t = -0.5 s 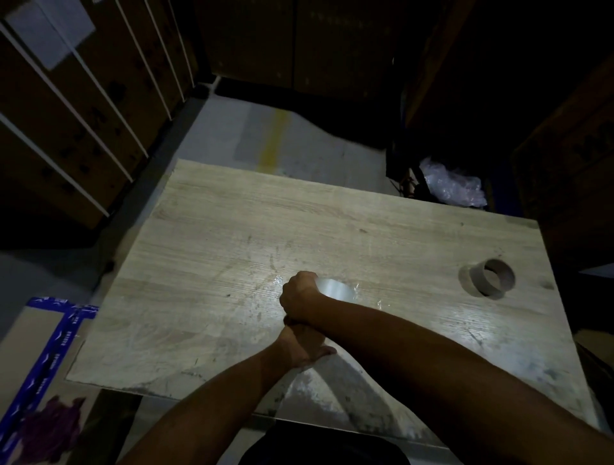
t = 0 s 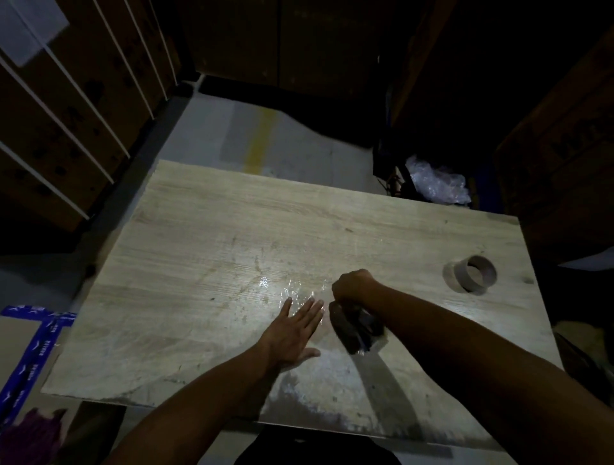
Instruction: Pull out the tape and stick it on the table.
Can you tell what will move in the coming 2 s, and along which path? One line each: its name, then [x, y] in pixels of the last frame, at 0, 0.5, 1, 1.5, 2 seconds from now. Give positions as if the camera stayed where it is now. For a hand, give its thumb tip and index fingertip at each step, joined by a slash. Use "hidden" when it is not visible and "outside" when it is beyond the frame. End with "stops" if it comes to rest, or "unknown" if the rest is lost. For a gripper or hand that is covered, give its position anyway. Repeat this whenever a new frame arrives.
clear tape roll in blue dispenser: [357, 323] [371, 316] [359, 313] [355, 316] [354, 320]
left hand: [321, 350]/[318, 309] [312, 299]/[304, 294] [324, 294]/[326, 311] [342, 308]/[337, 318] [339, 314]/[342, 324]
right hand: [346, 301]/[348, 293] [356, 290]/[369, 300] [369, 291]/[367, 302] [368, 294]/[363, 303] [370, 301]/[363, 303]

